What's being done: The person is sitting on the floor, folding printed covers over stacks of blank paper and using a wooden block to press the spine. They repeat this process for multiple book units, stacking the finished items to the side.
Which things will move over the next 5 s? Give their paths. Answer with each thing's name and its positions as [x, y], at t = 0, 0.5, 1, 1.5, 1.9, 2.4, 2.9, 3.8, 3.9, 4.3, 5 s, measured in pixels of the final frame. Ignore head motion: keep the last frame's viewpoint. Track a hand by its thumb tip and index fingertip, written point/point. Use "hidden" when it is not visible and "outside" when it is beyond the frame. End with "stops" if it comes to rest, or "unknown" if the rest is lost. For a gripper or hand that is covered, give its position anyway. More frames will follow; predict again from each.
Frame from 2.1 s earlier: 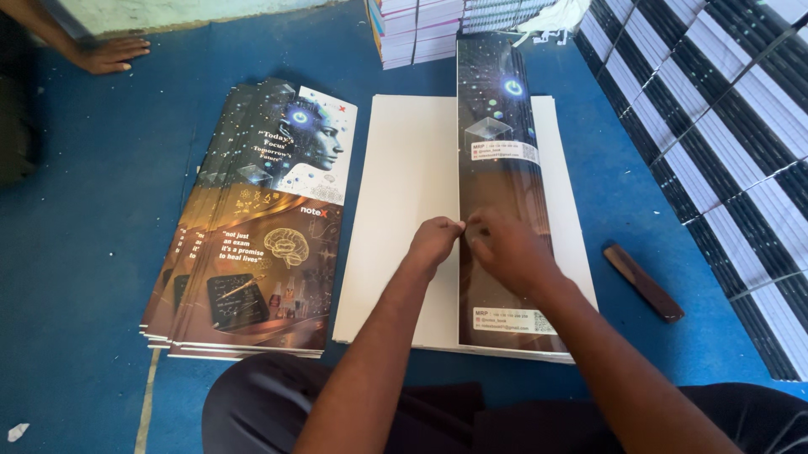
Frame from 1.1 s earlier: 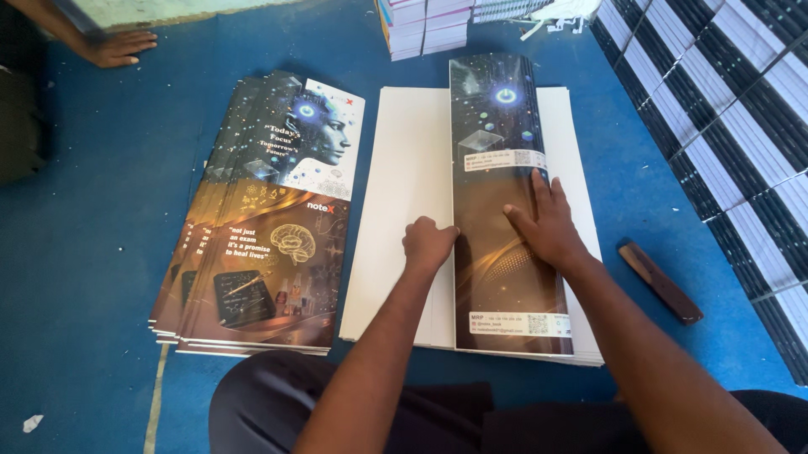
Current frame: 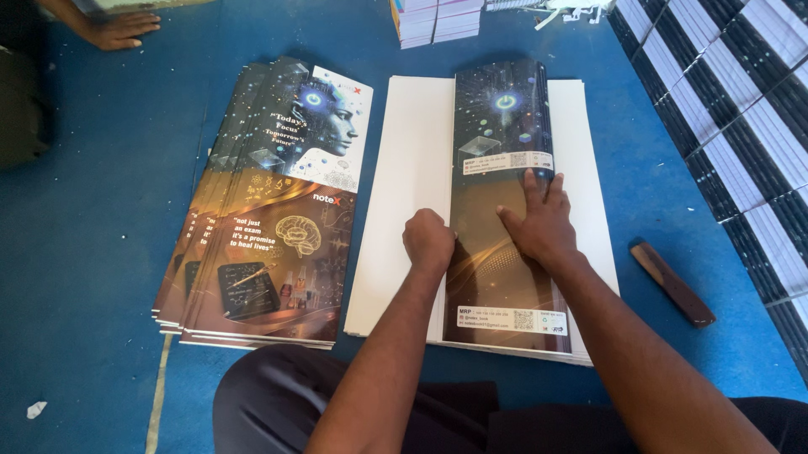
left hand: [452, 233]/[442, 233] [442, 233]/[441, 226] [440, 231]/[441, 225] [460, 225]/[459, 220] [479, 243]/[466, 219] [481, 233]/[495, 208] [482, 232]/[497, 207] [484, 229]/[497, 208] [482, 230]/[496, 208] [487, 233]/[494, 208] [495, 214]/[487, 204]
right hand: [499, 211]/[531, 169] [496, 213]/[527, 172] [495, 214]/[525, 173] [493, 214]/[525, 173] [491, 214]/[523, 174] [491, 215]/[526, 171] [492, 216]/[522, 177] [491, 221]/[541, 177] [492, 221]/[542, 177] [500, 219]/[545, 179] [508, 232]/[545, 194]

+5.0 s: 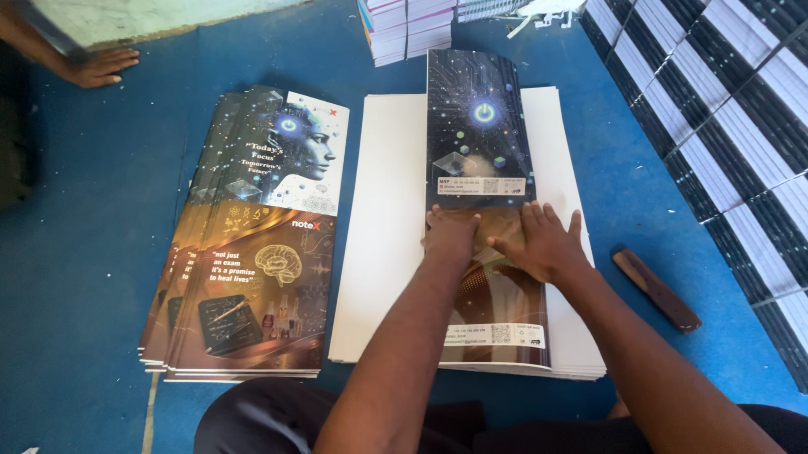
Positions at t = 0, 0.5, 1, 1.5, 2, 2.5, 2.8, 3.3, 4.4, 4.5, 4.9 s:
dark wooden block: [655, 289] [655, 289] [655, 289] [659, 288] [644, 258] [555, 239] [548, 248] [548, 250] [548, 247] [547, 245] [547, 231]
left hand: [480, 226]/[472, 216] [480, 218]/[452, 205] [484, 264]/[479, 215] [490, 275]/[480, 215] [486, 274]/[477, 214] [483, 275]/[475, 215] stops
right hand: [492, 244]/[530, 203] [494, 256]/[526, 210] [527, 244]/[534, 218] [624, 260]/[646, 270] [626, 255]/[638, 245] [549, 239]/[533, 210] [544, 249]/[526, 221] [546, 250]/[527, 223] [544, 246]/[530, 217] [544, 245]/[529, 216] [544, 231]/[528, 205]

